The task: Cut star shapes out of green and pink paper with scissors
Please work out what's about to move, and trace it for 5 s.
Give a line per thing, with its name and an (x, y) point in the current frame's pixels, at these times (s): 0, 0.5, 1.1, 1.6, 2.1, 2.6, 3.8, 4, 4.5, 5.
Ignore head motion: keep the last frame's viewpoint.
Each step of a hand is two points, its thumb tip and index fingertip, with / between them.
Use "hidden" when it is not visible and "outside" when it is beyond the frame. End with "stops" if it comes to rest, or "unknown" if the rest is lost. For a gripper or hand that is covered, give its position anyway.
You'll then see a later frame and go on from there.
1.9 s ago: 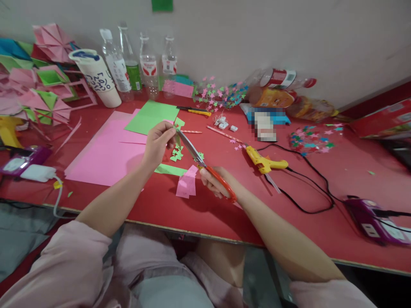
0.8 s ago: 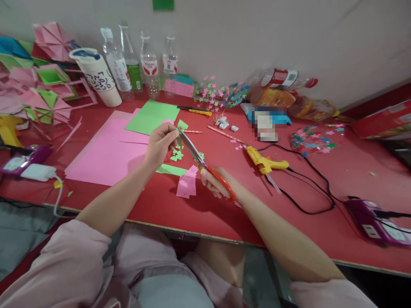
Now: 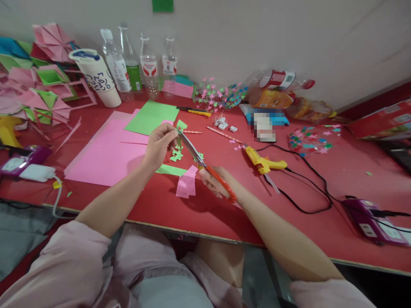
red-handled scissors: (203, 164) (203, 164) (202, 165) (201, 166) (203, 166) (215, 157) (224, 151) (218, 155) (210, 162) (206, 163)
green paper strip with star cutouts: (181, 126) (183, 140) (193, 144) (194, 143) (192, 144) (195, 150) (204, 153) (197, 158) (174, 129) (172, 128)
left hand: (176, 132)/(174, 138) (177, 131)/(176, 133) (180, 133)/(177, 136) (180, 134)/(177, 137) (179, 133)/(176, 136) (187, 140)/(183, 143) (195, 156)/(198, 155) (200, 162)/(197, 166) (178, 130)/(180, 139) (174, 129)/(177, 136)
right hand: (195, 167)/(208, 182) (198, 167)/(206, 183) (196, 169)/(202, 184) (195, 170)/(204, 185) (194, 169)/(204, 184) (203, 160)/(212, 170) (209, 159)/(214, 163) (204, 164)/(209, 167) (198, 171)/(212, 175) (195, 171)/(213, 177)

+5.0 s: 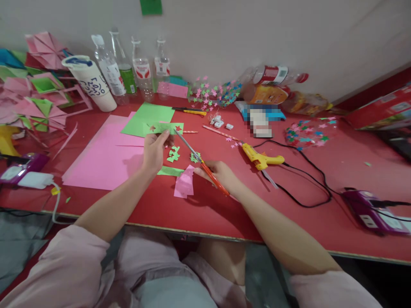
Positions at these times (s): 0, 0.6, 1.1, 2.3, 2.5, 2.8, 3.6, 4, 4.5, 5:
left hand: (168, 130)/(171, 136) (169, 130)/(172, 139) (173, 131)/(175, 138) (174, 133)/(175, 140) (173, 132)/(175, 139) (173, 132)/(175, 139) (170, 133)/(169, 142) (175, 132)/(177, 145) (178, 133)/(178, 144) (178, 134)/(178, 142)
right hand: (191, 170)/(210, 175) (192, 171)/(208, 176) (193, 170)/(203, 179) (192, 168)/(203, 179) (192, 168)/(204, 178) (192, 169)/(204, 179) (191, 169)/(200, 180) stops

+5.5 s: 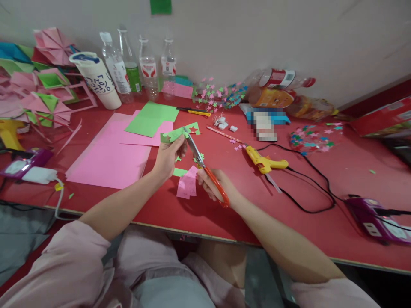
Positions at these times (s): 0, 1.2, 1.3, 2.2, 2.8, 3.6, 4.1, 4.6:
green paper strip with star cutouts: (179, 133) (180, 130) (179, 130) (178, 116) (180, 118) (181, 119) stops
left hand: (184, 136)/(184, 144) (183, 134)/(180, 141) (184, 136)/(180, 141) (176, 130)/(174, 135) (177, 131)/(175, 137) (176, 132)/(174, 138) (178, 134)/(174, 139) (178, 134)/(174, 140)

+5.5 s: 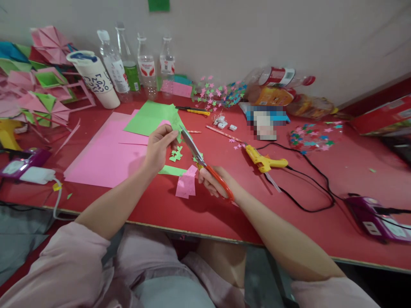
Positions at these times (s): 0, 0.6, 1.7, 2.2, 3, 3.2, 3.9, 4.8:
green paper strip with star cutouts: (175, 121) (178, 129) (174, 122) (180, 118) (182, 127) stops
right hand: (196, 166)/(202, 181) (196, 167)/(203, 182) (194, 166)/(204, 181) (194, 167)/(202, 181) (191, 173)/(201, 183) stops

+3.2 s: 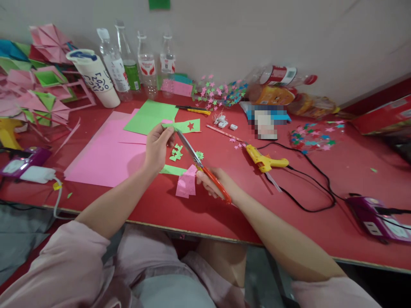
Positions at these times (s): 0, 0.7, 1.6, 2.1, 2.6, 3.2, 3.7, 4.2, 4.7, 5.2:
left hand: (172, 128)/(171, 135) (173, 128)/(172, 136) (174, 129)/(173, 134) (174, 127)/(173, 135) (174, 128)/(173, 135) (175, 129)/(174, 135) (175, 129)/(174, 136) (175, 132)/(173, 137) (177, 134)/(176, 139) (179, 134)/(177, 140)

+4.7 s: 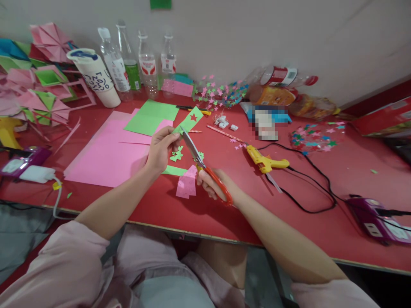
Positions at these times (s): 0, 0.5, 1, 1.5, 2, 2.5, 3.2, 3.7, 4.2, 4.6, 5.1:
green paper strip with star cutouts: (189, 121) (188, 122) (188, 122) (189, 122) (188, 133) (172, 116) stops

